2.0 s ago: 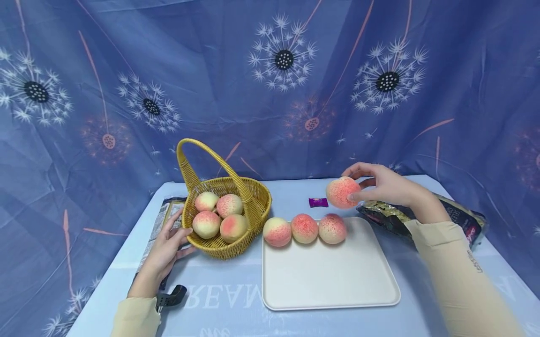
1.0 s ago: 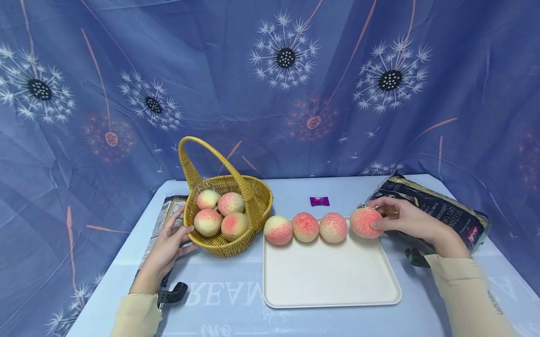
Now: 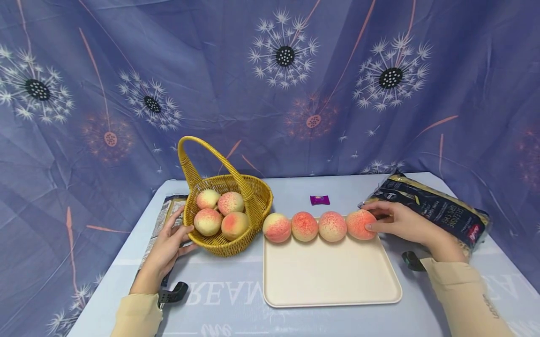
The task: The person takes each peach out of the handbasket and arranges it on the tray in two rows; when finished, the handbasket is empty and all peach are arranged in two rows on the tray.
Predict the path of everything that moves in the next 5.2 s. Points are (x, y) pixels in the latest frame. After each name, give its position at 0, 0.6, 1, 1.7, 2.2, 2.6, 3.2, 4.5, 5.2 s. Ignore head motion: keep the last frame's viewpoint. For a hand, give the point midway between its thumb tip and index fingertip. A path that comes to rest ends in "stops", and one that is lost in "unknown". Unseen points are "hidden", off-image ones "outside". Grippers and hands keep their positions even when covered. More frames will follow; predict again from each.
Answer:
right hand: (367, 220) (365, 217) (364, 213) (333, 185) (281, 168) (244, 173) (227, 183) (221, 199) (224, 201)

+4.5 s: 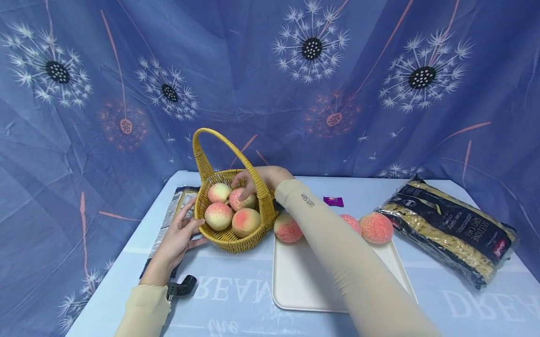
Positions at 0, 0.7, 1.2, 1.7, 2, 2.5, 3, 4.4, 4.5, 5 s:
pink speckled peach: (242, 200) (242, 200) (244, 201) (247, 196) (252, 187) (276, 179) (295, 182) (312, 264) (311, 268) (304, 275)
right hand: (235, 195) (238, 197) (239, 198) (240, 195) (249, 182) (271, 175) (293, 178) (312, 263) (310, 267) (302, 275)

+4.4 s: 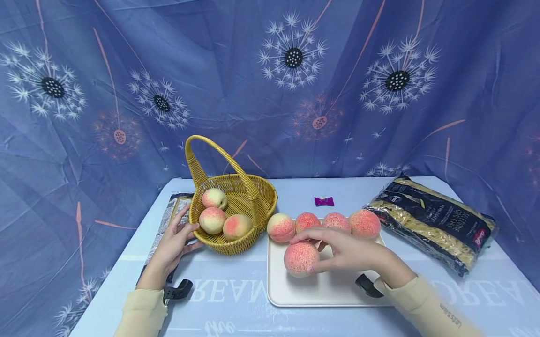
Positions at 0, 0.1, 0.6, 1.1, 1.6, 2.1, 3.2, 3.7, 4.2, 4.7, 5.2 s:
pink speckled peach: (301, 259) (300, 263) (294, 270) (287, 270) (287, 271) (285, 265) stops
right hand: (300, 258) (299, 262) (292, 271) (286, 271) (286, 271) (286, 266) (292, 264) (293, 262) (288, 245) (244, 237) (206, 227)

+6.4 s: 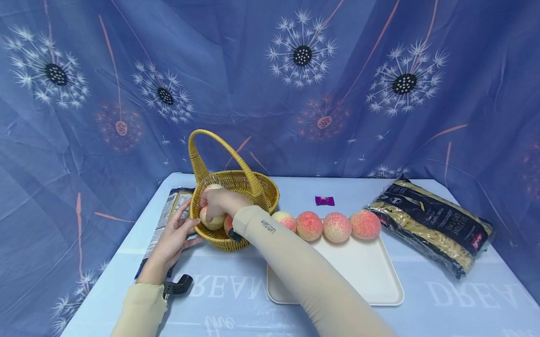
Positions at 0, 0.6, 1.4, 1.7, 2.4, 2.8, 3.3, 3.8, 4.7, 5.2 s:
cream and pink peach: (213, 217) (212, 216) (202, 210) (210, 216) (261, 225) (290, 226) (319, 238) (331, 252) (329, 259) (325, 259)
right hand: (203, 215) (202, 216) (192, 212) (201, 218) (255, 228) (286, 229) (318, 238) (329, 249) (326, 258) (321, 258)

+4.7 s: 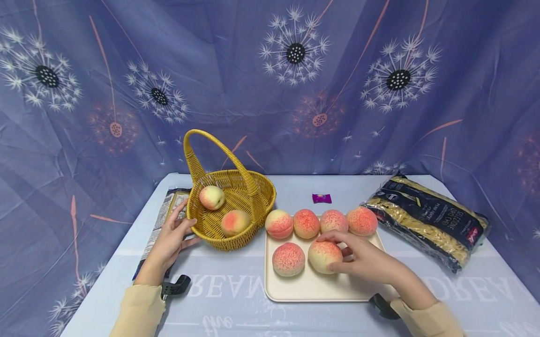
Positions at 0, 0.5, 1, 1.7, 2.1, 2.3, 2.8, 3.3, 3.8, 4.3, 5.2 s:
cream and pink peach: (325, 256) (321, 257) (317, 255) (312, 255) (311, 253) (311, 252) (309, 251) (305, 257) stops
right hand: (323, 256) (318, 256) (314, 255) (309, 253) (310, 253) (310, 252) (311, 251) (298, 237) (228, 237) (208, 225) (232, 228)

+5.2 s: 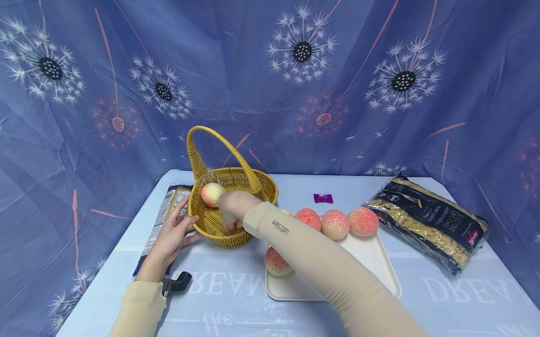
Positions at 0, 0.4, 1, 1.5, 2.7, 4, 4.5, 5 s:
yellow and red peach: (235, 221) (236, 221) (231, 218) (223, 218) (220, 206) (317, 213) (347, 231) (351, 246)
right hand: (235, 226) (234, 227) (227, 224) (215, 218) (211, 209) (316, 211) (347, 228) (349, 242)

